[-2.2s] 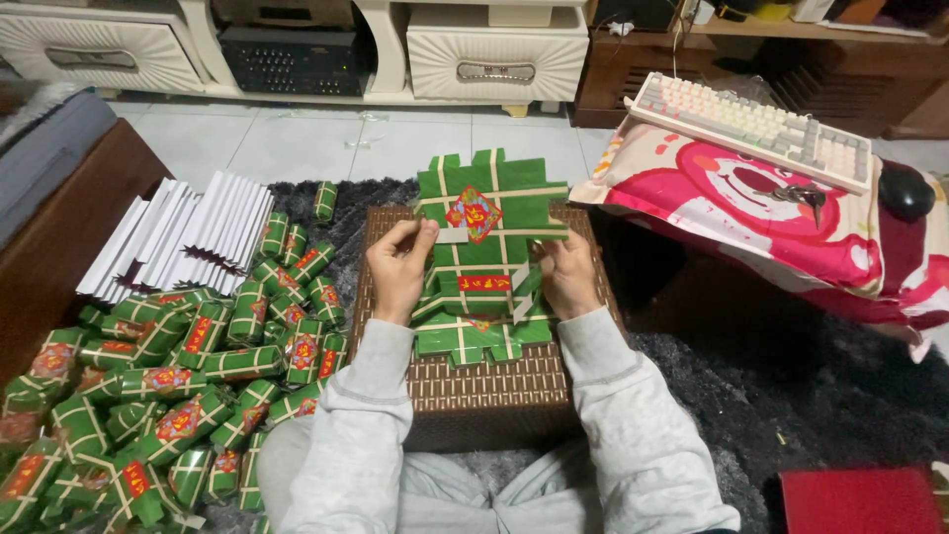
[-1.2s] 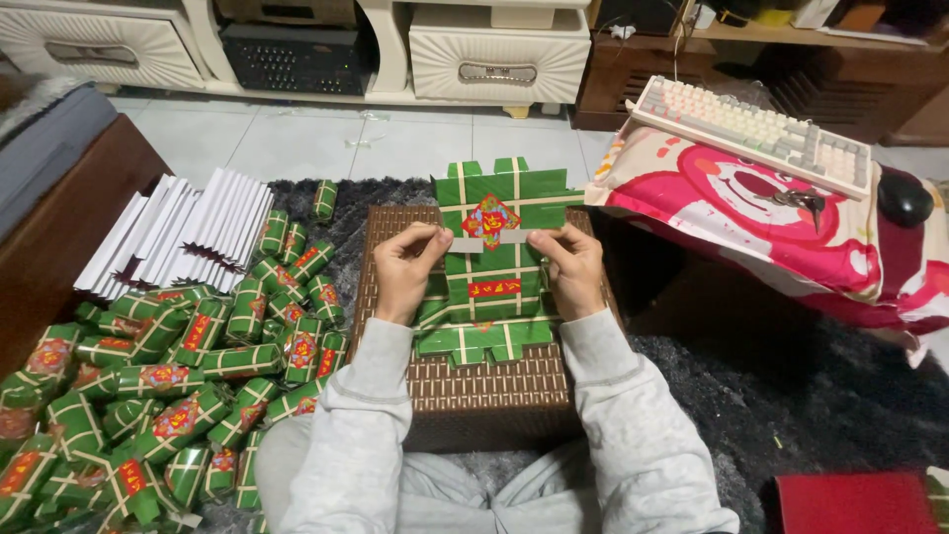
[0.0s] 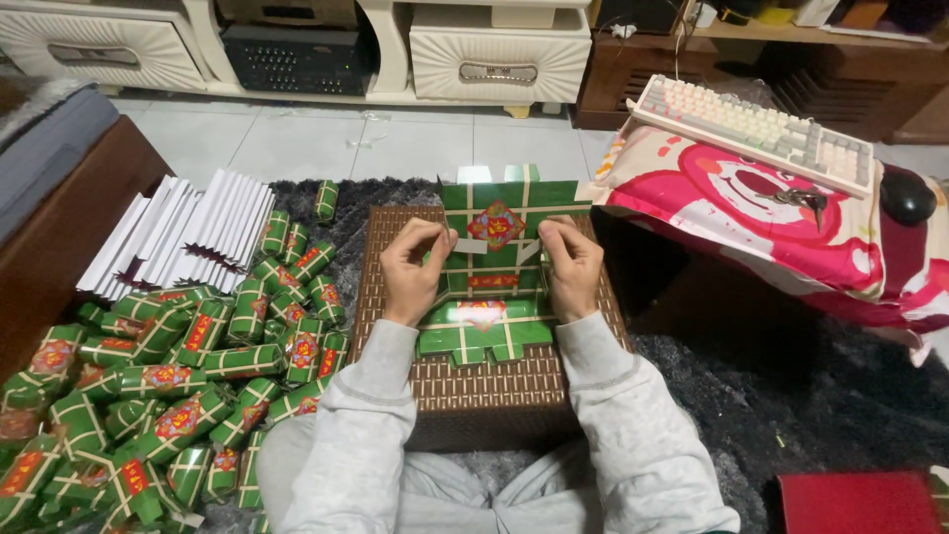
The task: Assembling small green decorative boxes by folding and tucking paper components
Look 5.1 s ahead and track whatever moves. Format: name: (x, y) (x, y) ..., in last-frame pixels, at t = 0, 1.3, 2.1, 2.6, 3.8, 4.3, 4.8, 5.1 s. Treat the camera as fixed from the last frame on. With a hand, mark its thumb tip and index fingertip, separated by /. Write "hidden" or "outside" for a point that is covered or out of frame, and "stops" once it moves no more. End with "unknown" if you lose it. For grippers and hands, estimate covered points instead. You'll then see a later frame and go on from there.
green printed paper box with tabs: (497, 242) (507, 254) (512, 250) (507, 253) (481, 233) (426, 177) (458, 194) (478, 200)
left hand: (453, 231)/(454, 232) (469, 245)/(467, 244) (473, 249)/(472, 250) (468, 246)/(468, 248) (440, 231)/(442, 233) (390, 214)/(390, 214) (423, 226)/(420, 222) (443, 239)/(432, 220)
right hand: (545, 227)/(538, 227) (550, 219)/(552, 221) (566, 213)/(585, 190) (574, 209)/(600, 190) (559, 189)/(538, 168) (508, 220)/(505, 205) (523, 221)/(532, 197) (545, 215)/(553, 195)

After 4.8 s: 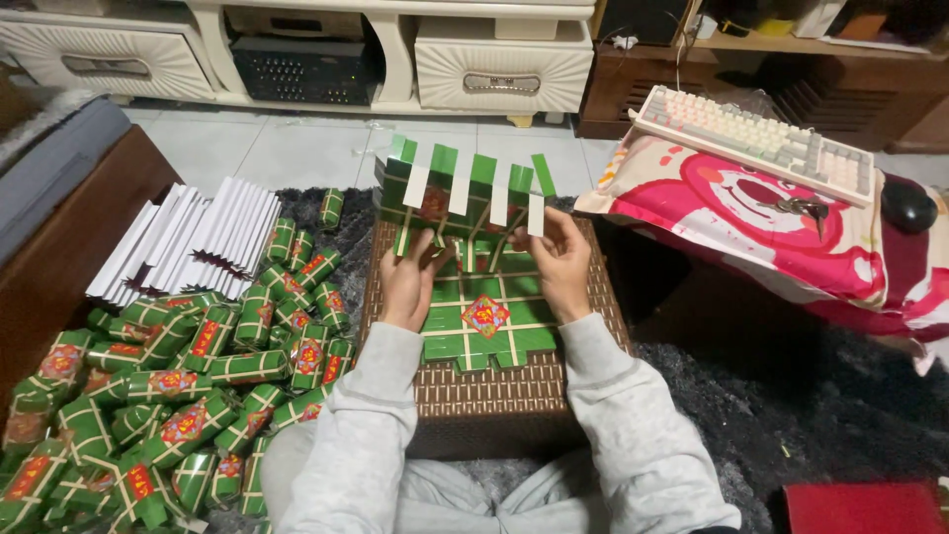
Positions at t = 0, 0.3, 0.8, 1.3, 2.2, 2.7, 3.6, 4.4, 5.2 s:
green printed paper box with tabs: (463, 205) (482, 210) (486, 233) (476, 224) (461, 233) (484, 234) (492, 234) (484, 241) (483, 248)
left hand: (428, 236)/(425, 232) (448, 249)/(437, 230) (418, 235)/(398, 191) (403, 244)/(390, 190) (389, 243)/(389, 187) (470, 283)/(447, 206) (482, 268)/(446, 213) (485, 271)/(466, 246) (486, 264)/(487, 233)
right hand: (527, 231)/(536, 208) (549, 226)/(556, 206) (566, 222)/(549, 215) (566, 248)/(553, 197) (521, 285)/(541, 189) (501, 279)/(523, 196) (516, 242)/(518, 216) (497, 257)/(501, 238) (495, 251)/(512, 213)

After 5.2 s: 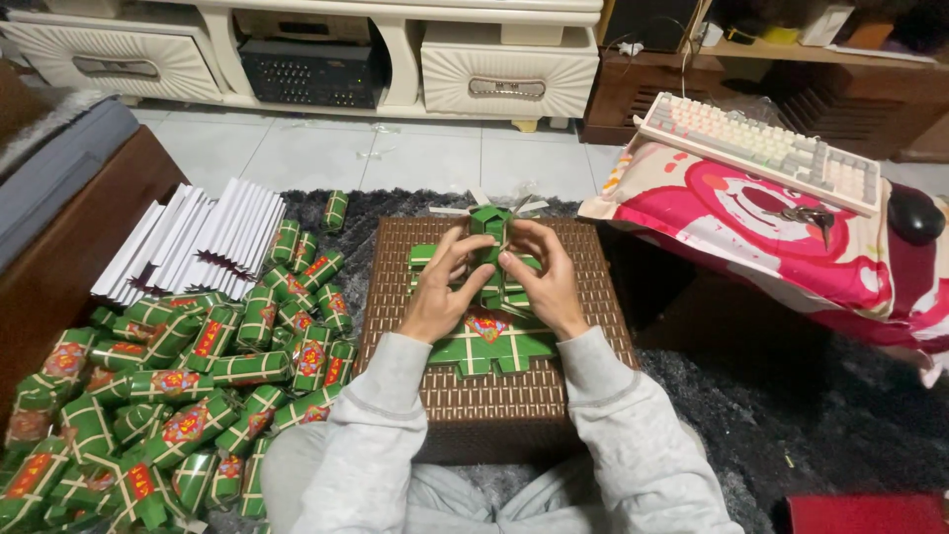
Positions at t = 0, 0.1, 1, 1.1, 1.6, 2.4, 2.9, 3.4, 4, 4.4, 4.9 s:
green printed paper box with tabs: (489, 252) (490, 252) (493, 252) (492, 252) (495, 251) (493, 249) (501, 239) (459, 254) (447, 257) stops
left hand: (492, 269)/(494, 238) (493, 271)/(496, 240) (502, 293)/(500, 237) (502, 296)/(499, 241) (503, 290)/(503, 238) (506, 292)/(502, 241) (494, 267)/(467, 223) (500, 265)/(472, 231) (469, 255)/(458, 229) (458, 244)/(453, 214) (471, 256)/(448, 215)
right hand: (500, 255)/(519, 218) (501, 254)/(519, 219) (502, 253)/(523, 217) (501, 255)/(523, 218) (501, 253)/(525, 216) (500, 260)/(527, 231) (497, 255)/(519, 243) (473, 282)/(483, 259) (473, 290)/(481, 267) (476, 284)/(478, 269) (475, 283)/(475, 265)

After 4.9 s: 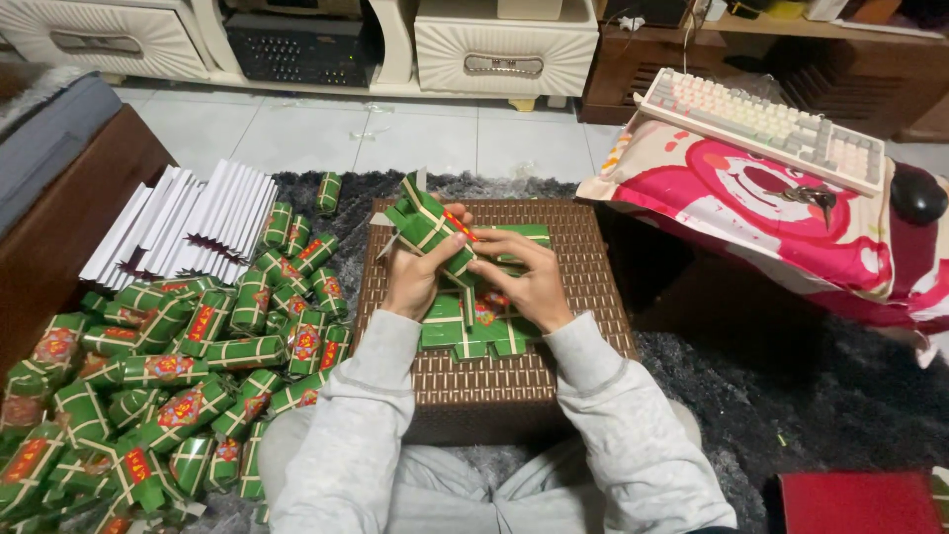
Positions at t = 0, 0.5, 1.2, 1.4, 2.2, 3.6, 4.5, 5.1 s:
green printed paper box with tabs: (434, 236) (449, 238) (428, 225) (433, 229) (468, 239) (435, 225) (439, 227) (449, 226)
left hand: (466, 238)/(442, 196) (483, 247)/(467, 208) (411, 204)/(434, 208) (419, 208)/(438, 208) (496, 268)/(476, 218) (405, 209)/(457, 211) (408, 209)/(456, 210) (427, 215)/(471, 219)
right hand: (469, 266)/(469, 248) (474, 268)/(484, 219) (483, 265)/(473, 242) (471, 273)/(466, 250) (504, 266)/(503, 262) (475, 267)/(479, 249) (482, 256)/(486, 231) (490, 255)/(497, 237)

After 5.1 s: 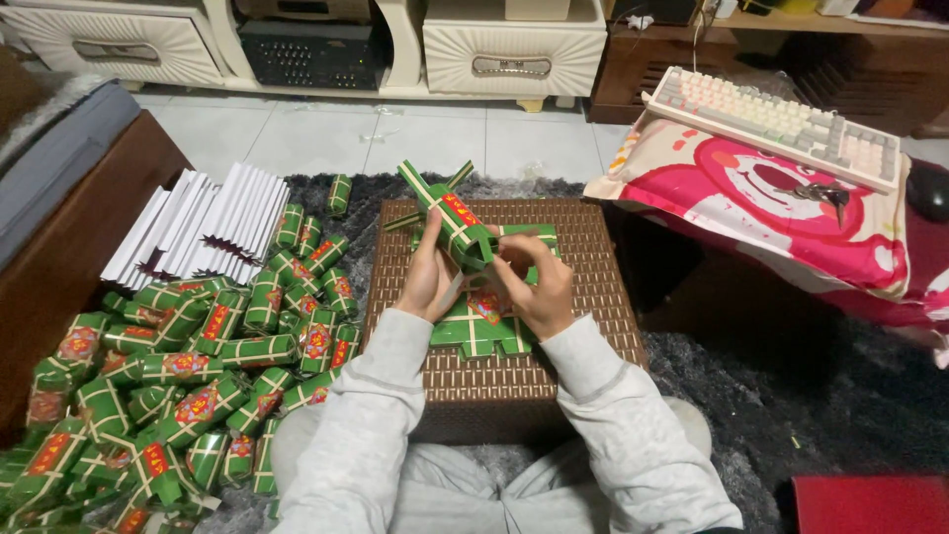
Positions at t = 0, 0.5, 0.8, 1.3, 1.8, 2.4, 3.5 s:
green printed paper box with tabs: (455, 227) (445, 225) (463, 232) (470, 238) (449, 228) (471, 243) (491, 256)
left hand: (434, 216)/(477, 220) (442, 217)/(437, 208) (487, 248)/(470, 225) (500, 257)/(460, 215) (456, 232)/(443, 223) (487, 253)/(473, 226) (497, 286)/(490, 259)
right hand: (495, 255)/(502, 237) (497, 265)/(493, 259) (508, 289)/(500, 261) (506, 296)/(518, 284) (497, 284)/(501, 272) (496, 295)/(500, 288) (499, 273)/(506, 257)

